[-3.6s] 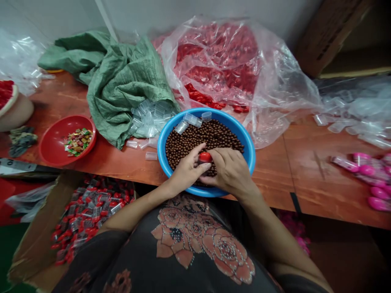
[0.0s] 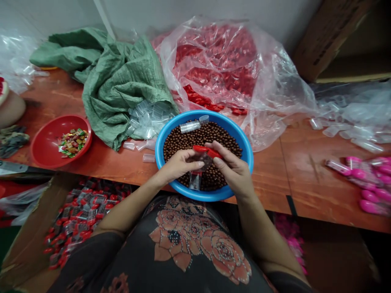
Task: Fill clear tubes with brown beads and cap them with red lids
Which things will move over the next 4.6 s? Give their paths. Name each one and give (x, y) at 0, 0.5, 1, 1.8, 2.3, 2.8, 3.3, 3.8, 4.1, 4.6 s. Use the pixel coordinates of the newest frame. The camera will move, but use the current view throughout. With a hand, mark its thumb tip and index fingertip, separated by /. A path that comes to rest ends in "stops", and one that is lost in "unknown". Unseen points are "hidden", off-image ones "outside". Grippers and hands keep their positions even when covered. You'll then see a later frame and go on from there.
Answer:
clear plastic tube: (205, 160) (203, 163) (200, 168) (197, 174) (180, 174) stops
red lid: (208, 151) (202, 151) (201, 157) (198, 164) (179, 164) (179, 164) (179, 164) (179, 164) hidden hidden
clear plastic tube: (185, 128) (185, 128) (185, 128) (185, 128) (191, 126) (197, 137) (189, 144) (204, 156) (215, 156) (220, 156)
red lid: hidden hidden hidden hidden hidden hidden hidden hidden (274, 146) (270, 158)
clear plastic tube: (194, 125) (194, 125) (194, 125) (194, 125) (195, 125) (201, 137) (212, 141) stops
left hand: (205, 165)/(210, 156) (205, 164)/(208, 155) (192, 143)/(208, 156) (200, 156)/(203, 151) (188, 131)/(192, 127) (194, 139)/(199, 133) (189, 148)/(193, 143) (204, 157)/(206, 155) (216, 158)/(217, 154) (215, 160)/(222, 152)
right hand: (214, 159)/(215, 141) (198, 172)/(205, 144) (198, 176)/(201, 153) (193, 180)/(195, 160) (201, 167)/(200, 147) (211, 137)/(203, 130) (241, 110)/(234, 107) unknown

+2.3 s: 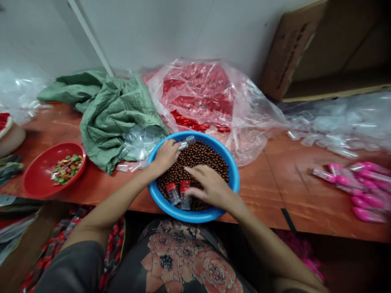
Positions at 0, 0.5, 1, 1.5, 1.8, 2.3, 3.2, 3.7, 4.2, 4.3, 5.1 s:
clear plastic tube: (179, 147) (183, 157) (178, 164) (193, 175) (203, 174) (208, 174) (195, 166) (193, 171) (189, 173) (188, 172) (188, 177)
red lid: hidden hidden hidden hidden (254, 162) (252, 174) (222, 162) (212, 160) (205, 167) (206, 168) (193, 168)
clear plastic tube: (184, 146) (189, 157) (199, 160) stops
left hand: (178, 152)/(181, 147) (182, 160)/(186, 154) (179, 168)/(183, 163) (195, 176)/(196, 173) (206, 176)/(206, 172) (205, 178)/(211, 170) (196, 176)/(199, 161) (188, 167)/(198, 166) (189, 181)/(196, 167) (186, 178)/(194, 166) (189, 188)/(198, 174)
right hand: (190, 187)/(188, 167) (197, 157)/(190, 151) (224, 130)/(218, 127) unknown

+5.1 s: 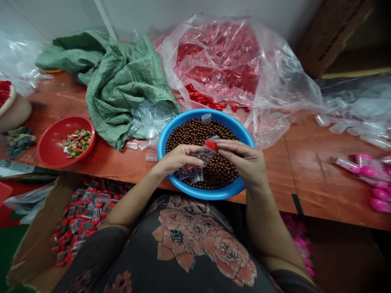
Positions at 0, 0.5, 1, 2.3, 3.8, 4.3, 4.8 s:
clear plastic tube: (206, 155) (205, 158) (201, 160) (204, 162) (208, 166) stops
red lid: (211, 146) (208, 148) (206, 149) (219, 176) (212, 157) (210, 152) (213, 156)
left hand: (206, 166)/(215, 153) (208, 160)/(215, 153) (203, 141)/(214, 154) (202, 141)/(218, 159) (205, 140)/(213, 167) (210, 140)/(217, 151) (210, 148)/(223, 144)
right hand: (219, 151)/(217, 145) (218, 155)/(212, 149) (218, 153)/(210, 150) (217, 151)/(209, 146) (223, 167)/(218, 159) (201, 171)/(212, 144) (205, 175)/(216, 151)

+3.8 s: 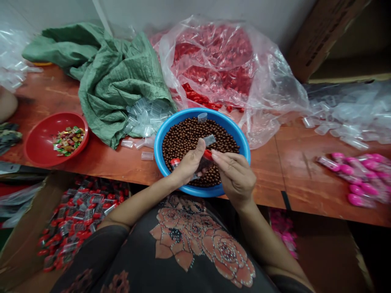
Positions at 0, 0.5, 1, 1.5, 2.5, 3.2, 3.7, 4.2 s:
clear plastic tube: (204, 164) (203, 160) (202, 163) (207, 163) (202, 166) (203, 173) (206, 167) (206, 167)
red lid: (208, 155) (206, 150) (209, 154) (214, 156) (205, 157) (207, 163) (207, 159) (207, 159)
clear plastic tube: (209, 140) (209, 140) (209, 140) (209, 140) (209, 140) (209, 140) (212, 137) (196, 147)
left hand: (202, 137)/(209, 164) (206, 138)/(213, 149) (207, 146)/(218, 142) (217, 153)/(219, 143) (205, 145)/(211, 143) (207, 151)/(215, 152) (200, 143)/(214, 146) (199, 147)/(194, 149)
right hand: (218, 164)/(215, 156) (197, 169)/(209, 142) (201, 173)/(212, 149) (202, 173)/(217, 140) (197, 173)/(204, 153) (200, 178)/(205, 159) unknown

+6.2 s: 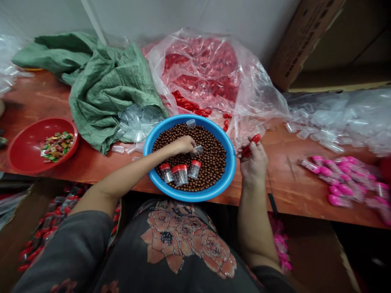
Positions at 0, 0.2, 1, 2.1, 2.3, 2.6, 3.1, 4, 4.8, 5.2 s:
clear plastic tube: (197, 150) (203, 150) (215, 147) (201, 148) (201, 149) (192, 148) (189, 152) (194, 160) (191, 166) (186, 168)
red lid: (251, 145) (252, 152) (246, 154) (214, 146) (217, 146) (219, 149) (211, 148) (194, 150) (191, 150) (187, 156)
left hand: (194, 152)/(197, 151) (200, 151)/(203, 151) (212, 151)/(213, 145) (197, 156)/(201, 147) (196, 157)/(202, 147) (190, 154)/(198, 144) (188, 153)/(195, 147) (194, 163)/(201, 158) (189, 156)/(196, 157) (176, 143)/(199, 159)
right hand: (252, 141)/(249, 139) (250, 149)/(255, 141) (246, 151)/(247, 144) (210, 152)/(209, 138) (212, 150)/(212, 136) (220, 142)/(216, 133) (211, 148)/(212, 133) (201, 160)/(197, 148) (186, 171)/(191, 148) (183, 175)/(185, 154)

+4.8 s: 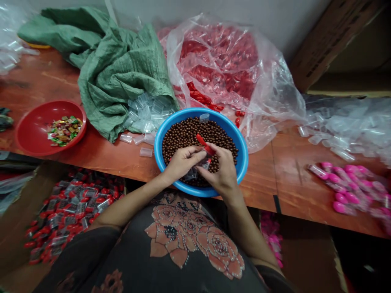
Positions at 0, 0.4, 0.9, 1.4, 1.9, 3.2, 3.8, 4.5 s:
clear plastic tube: (205, 160) (198, 162) (197, 162) (196, 166) (199, 165) (194, 169) (202, 177) (202, 177)
red lid: (205, 145) (200, 150) (204, 152) (199, 150) (204, 156) (199, 159) (206, 167) (206, 167)
clear plastic tube: (204, 117) (204, 117) (204, 117) (204, 117) (204, 117) (204, 117) (204, 116) (203, 142)
left hand: (206, 150)/(211, 152) (191, 136)/(214, 154) (202, 143)/(213, 158) (203, 147)/(210, 157) (197, 139)/(213, 145) (206, 148)/(202, 166) (205, 122)/(202, 117) (203, 144)/(204, 143)
right hand: (198, 165)/(208, 142) (196, 169)/(201, 148) (198, 168)/(213, 145) (199, 169)/(193, 153) (199, 170)/(205, 150) (194, 173)/(201, 158) (211, 176)/(212, 157) (238, 126)/(241, 121)

